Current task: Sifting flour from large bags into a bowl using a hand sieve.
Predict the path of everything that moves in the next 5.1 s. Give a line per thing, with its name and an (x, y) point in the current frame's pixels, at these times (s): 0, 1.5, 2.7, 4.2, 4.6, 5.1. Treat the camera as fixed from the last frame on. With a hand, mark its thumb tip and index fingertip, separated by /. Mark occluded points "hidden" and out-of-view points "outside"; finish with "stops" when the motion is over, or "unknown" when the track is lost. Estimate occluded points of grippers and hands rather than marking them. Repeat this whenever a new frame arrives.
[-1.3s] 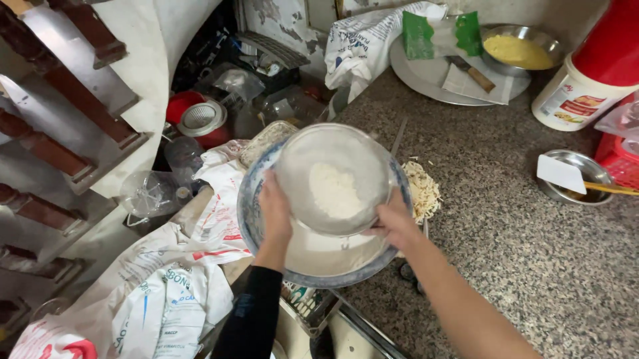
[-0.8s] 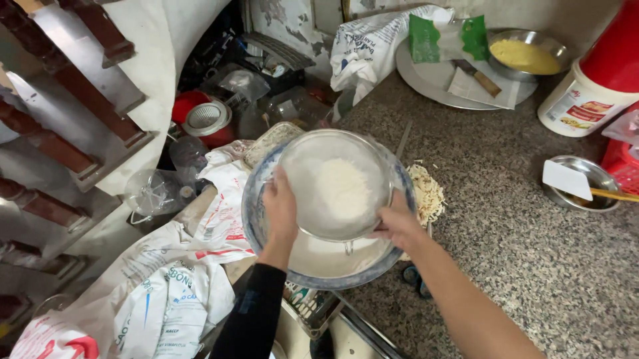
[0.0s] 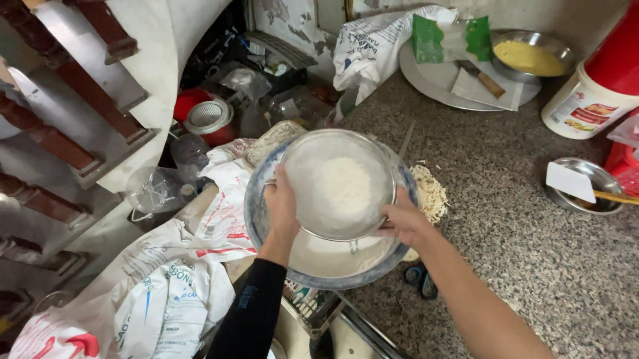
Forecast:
round metal hand sieve: (338, 184) (355, 164) (339, 182) stops
left hand: (265, 170)/(276, 167) (259, 173)/(274, 171) (280, 171)/(284, 172) (341, 232)/(339, 223) (354, 229)/(352, 217) (333, 228)/(331, 217)

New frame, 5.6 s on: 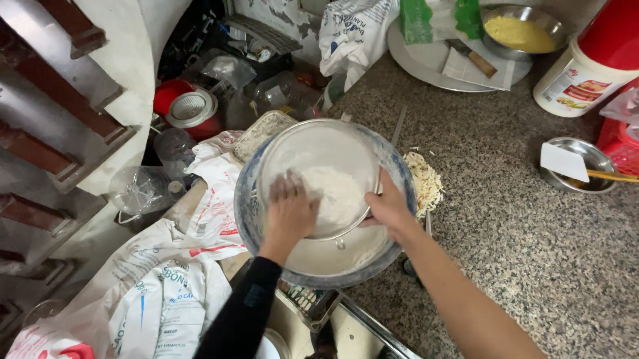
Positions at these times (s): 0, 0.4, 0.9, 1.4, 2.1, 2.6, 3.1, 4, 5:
round metal hand sieve: (319, 178) (324, 181) (330, 175) (318, 180) (332, 172) (311, 183) (316, 179) (330, 175) (321, 173)
left hand: (318, 199)/(300, 173) (324, 206)/(316, 189) (331, 208)/(313, 195) (358, 204)/(357, 207) (321, 197)/(299, 176) (343, 195)/(334, 193) (348, 216)/(340, 220) (331, 225)/(318, 225) (336, 203)/(320, 205)
right hand: (365, 199)/(374, 167) (374, 197)/(378, 165) (375, 194)/(382, 162) (368, 197)/(375, 165) (381, 193)/(386, 164) (359, 199)/(368, 169) (366, 198)/(371, 166) (379, 194)/(387, 160) (370, 195)/(378, 162)

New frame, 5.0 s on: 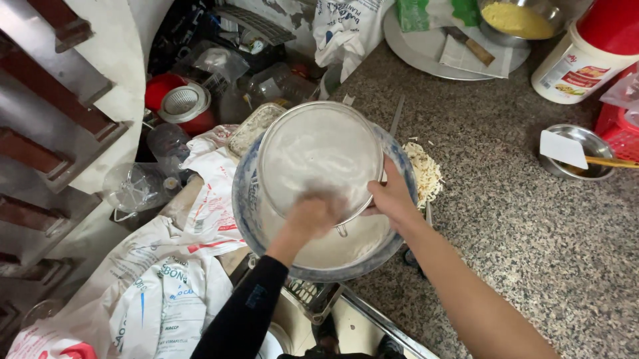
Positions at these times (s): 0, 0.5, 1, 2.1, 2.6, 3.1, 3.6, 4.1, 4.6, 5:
round metal hand sieve: (321, 165) (331, 165) (322, 173) (355, 138) (338, 151) (327, 158) (342, 149) (330, 157) (330, 156) (325, 159)
left hand: (336, 194)/(320, 196) (344, 226)/(343, 211) (313, 185)/(314, 176) (251, 169)/(266, 169) (260, 169)/(274, 171) (255, 169)/(271, 171) (277, 163)/(256, 160) (342, 191)/(319, 177) (345, 204)/(332, 194) (356, 204)/(350, 192)
right hand: (371, 185)/(377, 151) (380, 186)/(387, 151) (370, 195)/(377, 162) (387, 171)/(397, 150) (381, 173)/(393, 145) (373, 172)/(384, 143) (384, 170)/(392, 138) (380, 175)/(386, 141) (378, 174)/(384, 141) (374, 176)/(381, 142)

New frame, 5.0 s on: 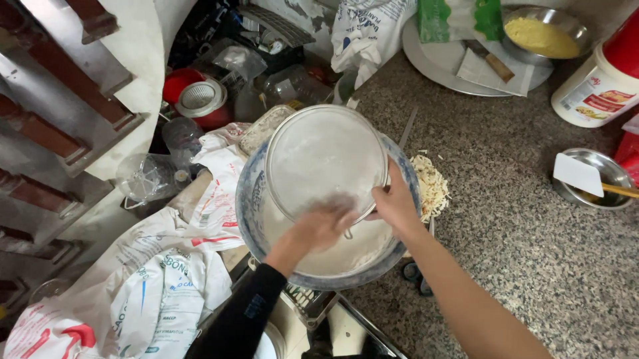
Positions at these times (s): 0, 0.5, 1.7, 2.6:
round metal hand sieve: (326, 167) (335, 160) (328, 166) (341, 165)
left hand: (354, 214)/(350, 201) (338, 212)/(320, 202) (354, 211)/(353, 198) (276, 172)/(273, 171)
right hand: (375, 188)/(385, 154) (381, 185)/(391, 151) (377, 189)/(385, 154) (387, 195)/(402, 163)

